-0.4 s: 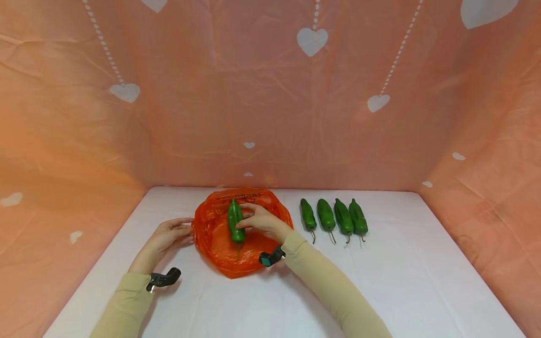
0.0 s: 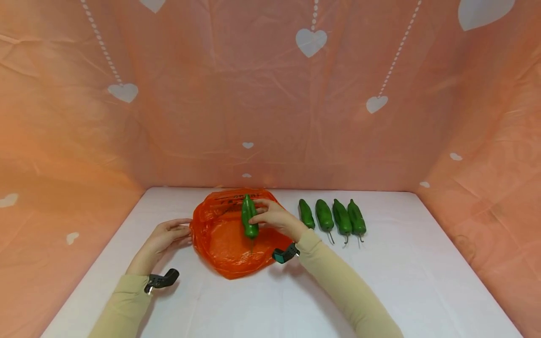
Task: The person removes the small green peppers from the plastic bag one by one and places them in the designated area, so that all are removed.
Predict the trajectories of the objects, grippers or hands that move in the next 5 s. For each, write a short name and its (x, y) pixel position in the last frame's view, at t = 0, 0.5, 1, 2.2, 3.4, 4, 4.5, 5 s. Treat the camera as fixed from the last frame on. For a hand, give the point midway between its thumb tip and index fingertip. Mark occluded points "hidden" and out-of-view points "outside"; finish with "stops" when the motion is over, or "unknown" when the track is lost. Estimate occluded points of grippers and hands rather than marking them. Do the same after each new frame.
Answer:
small green pepper: (249, 217) (268, 208) (291, 206) (333, 205) (371, 206) (372, 212) (371, 217) (370, 218)
right hand: (246, 211) (266, 201) (290, 200) (331, 199) (368, 201) (370, 207) (369, 211) (367, 213)

